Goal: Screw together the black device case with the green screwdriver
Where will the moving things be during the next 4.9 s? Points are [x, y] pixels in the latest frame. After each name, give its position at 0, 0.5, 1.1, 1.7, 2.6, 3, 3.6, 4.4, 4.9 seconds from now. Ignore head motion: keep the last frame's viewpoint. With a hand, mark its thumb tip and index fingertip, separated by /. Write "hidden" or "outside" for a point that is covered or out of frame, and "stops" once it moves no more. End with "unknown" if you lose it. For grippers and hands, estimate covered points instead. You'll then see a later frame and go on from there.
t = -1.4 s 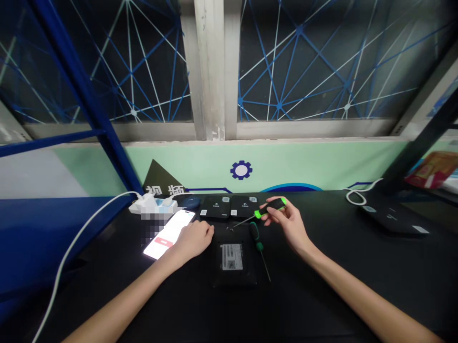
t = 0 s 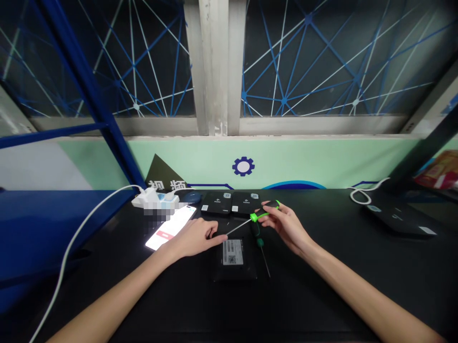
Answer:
bright green and black screwdriver: [255, 217] [257, 215] [253, 217] [253, 219] [253, 218] [257, 219] [269, 214] [275, 213] [275, 212]
left hand: [226, 236]/[208, 239] [226, 241]/[208, 241] [227, 244]/[208, 242] [224, 242]/[208, 242] [220, 244]/[208, 242] [221, 232]/[206, 241] stops
right hand: [263, 207]/[264, 204] [266, 205]/[266, 202] [265, 207]/[263, 203] [265, 210]/[263, 205] [265, 209]/[264, 204] [268, 207]/[267, 204] [280, 197]/[280, 199] [285, 194]/[286, 198] [286, 194]/[287, 198]

